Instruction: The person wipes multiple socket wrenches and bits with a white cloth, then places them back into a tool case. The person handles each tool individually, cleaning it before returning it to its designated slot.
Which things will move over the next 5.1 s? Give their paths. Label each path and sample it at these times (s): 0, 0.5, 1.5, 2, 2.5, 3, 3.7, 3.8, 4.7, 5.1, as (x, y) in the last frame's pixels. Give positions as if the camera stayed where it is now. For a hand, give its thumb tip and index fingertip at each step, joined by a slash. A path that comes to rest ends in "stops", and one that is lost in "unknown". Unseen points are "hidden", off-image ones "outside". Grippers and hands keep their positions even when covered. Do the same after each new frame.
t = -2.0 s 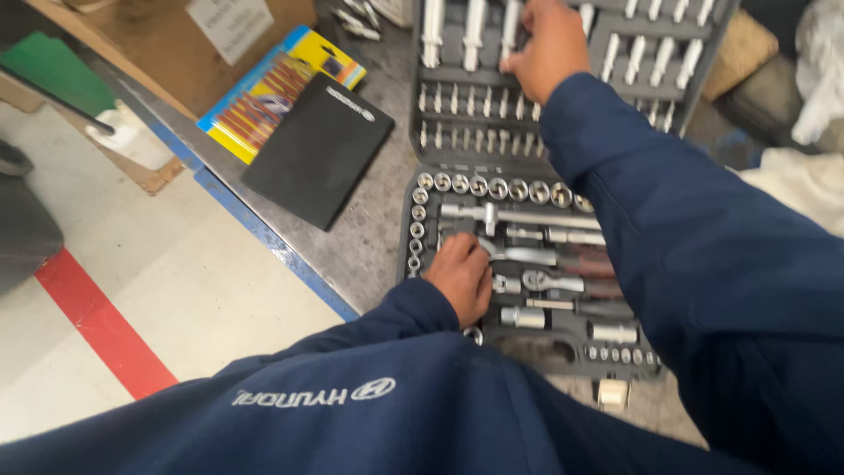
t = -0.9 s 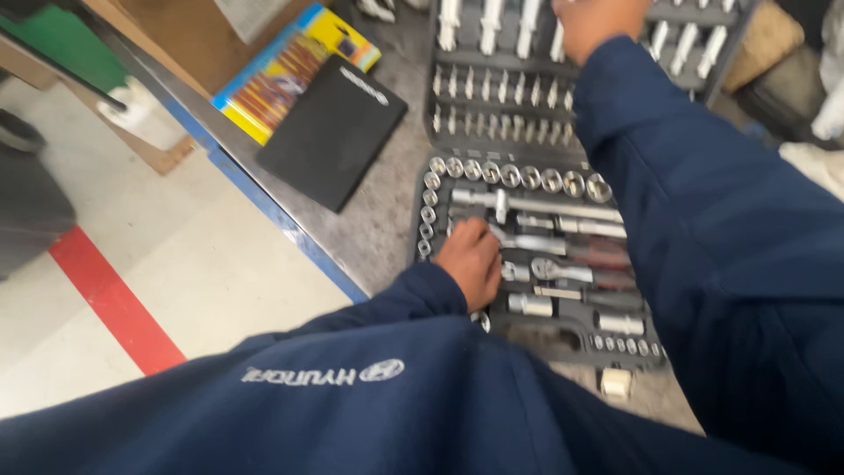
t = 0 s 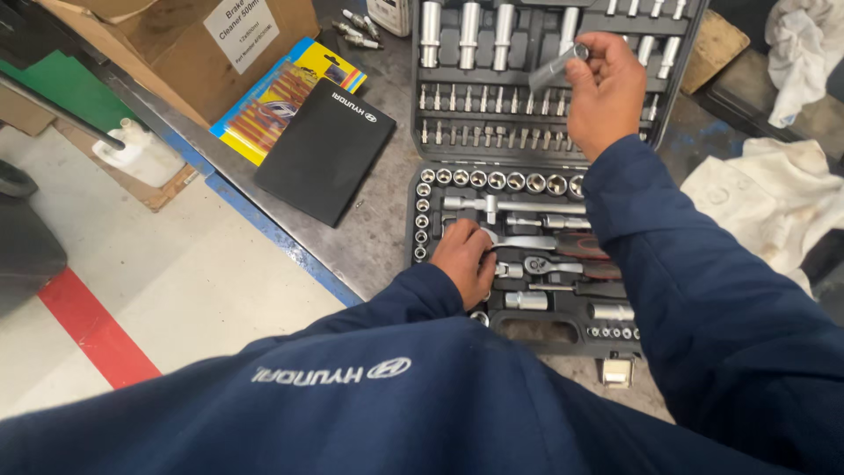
large chrome deep socket: (558, 66) (561, 160) (576, 218) (569, 233) (575, 257) (547, 236) (535, 31) (530, 34) (536, 28) (550, 17)
left hand: (491, 255)/(488, 247) (497, 138)/(507, 109) (512, 159)/(523, 122) (506, 152)/(504, 141) (508, 163)/(516, 145) (509, 225)/(506, 214) (527, 268)/(516, 236) stops
right hand: (571, 56)/(575, 35) (583, 185)/(597, 154) (596, 208)/(621, 176) (589, 213)/(603, 177) (591, 217)/(603, 179) (558, 180)/(555, 161) (524, 35)/outside (518, 42)/(533, 2) (518, 68)/outside (527, 64)/(544, 3)

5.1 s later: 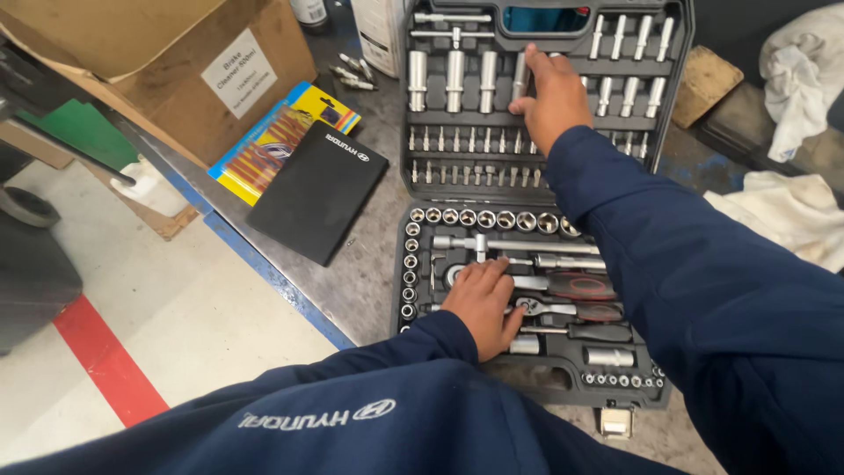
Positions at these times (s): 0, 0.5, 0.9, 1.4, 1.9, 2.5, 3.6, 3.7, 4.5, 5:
large chrome deep socket: (549, 76) (549, 76) (549, 76) (549, 76) (549, 76) hidden (572, 54) (573, 66) (502, 185) (515, 183)
left hand: (518, 308)/(507, 280) (515, 303)/(506, 276) (518, 307)/(507, 281) (511, 294)/(501, 270) (512, 295)/(502, 270) (516, 290)/(506, 264) (520, 302)/(510, 276) (520, 302)/(509, 276) (480, 216)/(474, 184) (468, 201)/(488, 202)
right hand: (515, 106)/(529, 49) (510, 96)/(524, 70) (518, 71)/(537, 75) (564, 53)/(564, 49) (536, 45)/(554, 33) (546, 33)/(570, 36) (559, 57)/(583, 59) (560, 64)/(582, 71) (530, 194)/(517, 183) (538, 203)/(530, 166)

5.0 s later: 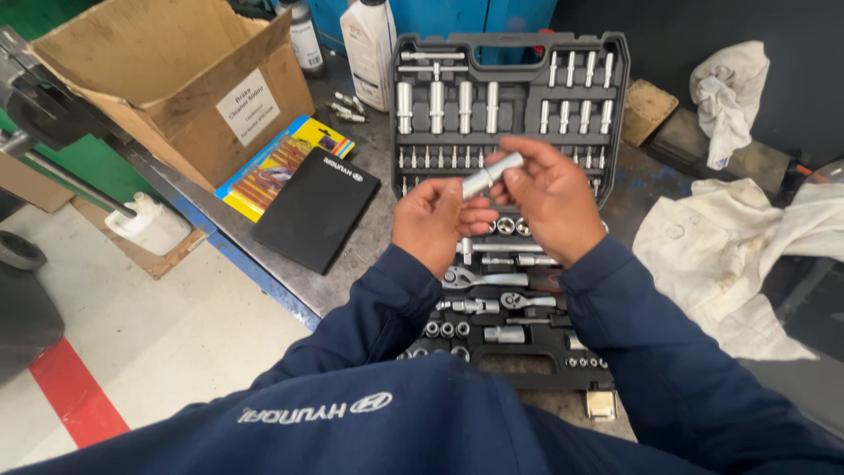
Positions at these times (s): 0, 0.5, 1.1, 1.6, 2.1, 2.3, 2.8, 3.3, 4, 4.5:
large chrome deep socket: (492, 174) (495, 164) (486, 168) (522, 100) stops
left hand: (454, 183)/(470, 186) (466, 198)/(463, 175) (471, 214)/(465, 195) (483, 279)/(478, 257) stops
right hand: (509, 176)/(501, 149) (515, 151)/(508, 138) (488, 176)/(498, 133) (521, 109)/(536, 78) (514, 108)/(531, 106) (512, 106)/(530, 114) (512, 109)/(529, 120) (527, 107)/(538, 118) (532, 103)/(547, 108) (537, 106)/(545, 112)

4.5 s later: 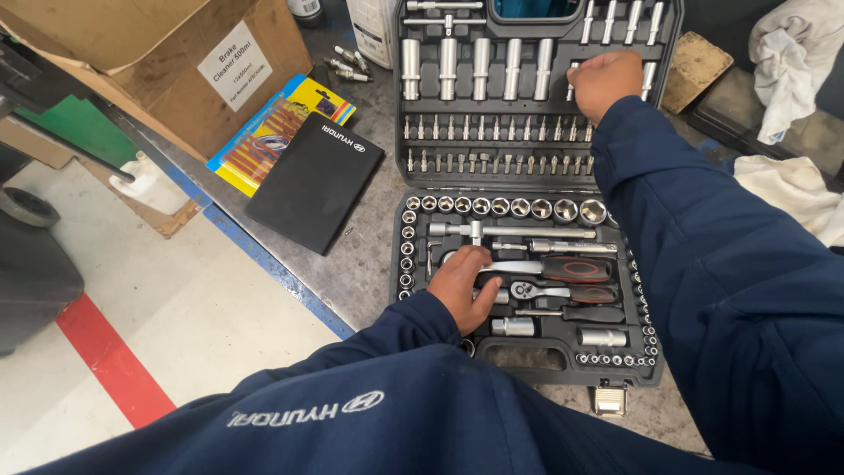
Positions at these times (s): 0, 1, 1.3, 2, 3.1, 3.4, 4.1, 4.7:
small chrome deep socket: (572, 80) (572, 69) (575, 71) (587, 85) (477, 269) (514, 252) (527, 295) (538, 296)
white cloth with small logo: (789, 194) (789, 194) (789, 194) (789, 194) (789, 194) (725, 250) (585, 327) (588, 322)
left hand: (495, 283)/(489, 262) (496, 280)/(489, 261) (497, 281)/(490, 261) (497, 266)/(490, 249) (460, 271)/(462, 264) (477, 232)/(491, 228) (514, 256)/(529, 254) (518, 251)/(531, 249)
right hand: (570, 70)/(580, 76) (566, 72)/(580, 77) (568, 73)/(585, 77) (579, 92)/(592, 88) (735, 240)/(745, 232) (802, 261)/(815, 249) (556, 300)/(553, 275) (572, 285)/(558, 270)

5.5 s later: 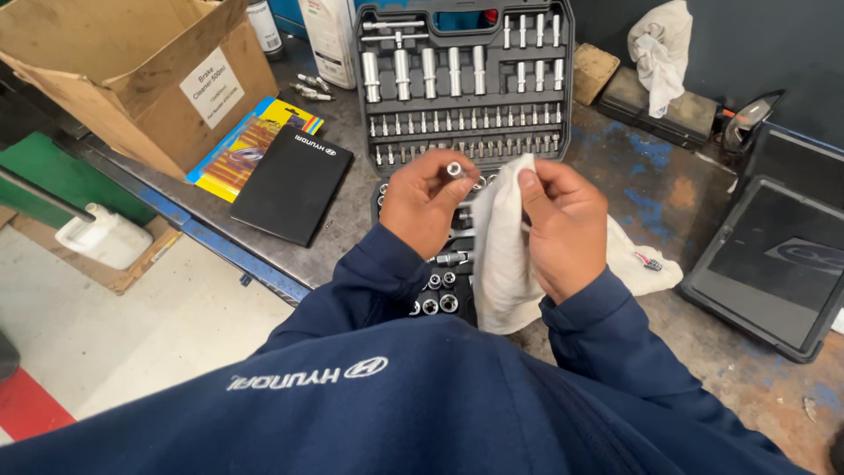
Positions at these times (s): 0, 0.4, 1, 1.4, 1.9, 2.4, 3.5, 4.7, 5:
small chrome deep socket: (454, 170) (465, 189) (450, 182) (449, 186) (451, 186) (456, 191) (451, 193) (441, 191) (442, 194)
white cloth with small logo: (527, 251) (522, 265) (526, 280) (520, 279) (520, 277) (519, 278) (518, 276) (512, 276) (508, 279)
left hand: (470, 183)/(472, 168) (470, 199)/(479, 179) (463, 192)/(462, 177) (461, 194)/(462, 178) (462, 194)/(463, 179) (466, 199)/(467, 184) (463, 200)/(465, 185) (453, 194)/(445, 187) (452, 189)/(447, 196)
right hand: (524, 176)/(515, 171) (482, 201)/(485, 184) (494, 195)/(496, 187) (487, 195)/(484, 183) (485, 189)/(487, 175) (488, 190)/(489, 182) (485, 200)/(482, 190) (475, 203)/(476, 189) (473, 207)/(476, 188)

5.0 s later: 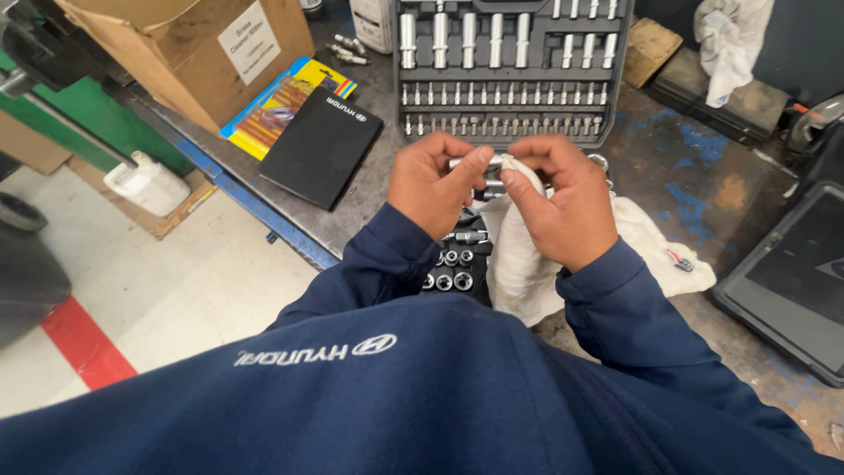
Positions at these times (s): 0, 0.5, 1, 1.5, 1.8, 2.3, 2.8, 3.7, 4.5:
small chrome deep socket: (475, 161) (472, 165) (469, 162) (475, 150) (463, 149) (482, 168) (475, 168) stops
left hand: (486, 157)/(480, 164) (474, 160)/(470, 166) (477, 169)/(473, 161) (490, 167)/(490, 151) (476, 167)/(482, 150) (487, 184)/(500, 139) (487, 179)/(488, 167) (484, 168)/(488, 161) (479, 161)/(486, 164)
right hand: (508, 177)/(513, 156) (501, 178)/(499, 166) (502, 172)/(503, 171) (508, 174)/(502, 174) (529, 162)/(523, 159) (507, 173)/(502, 161) (508, 177)/(508, 168) (508, 178)/(511, 165) (500, 193)/(507, 171)

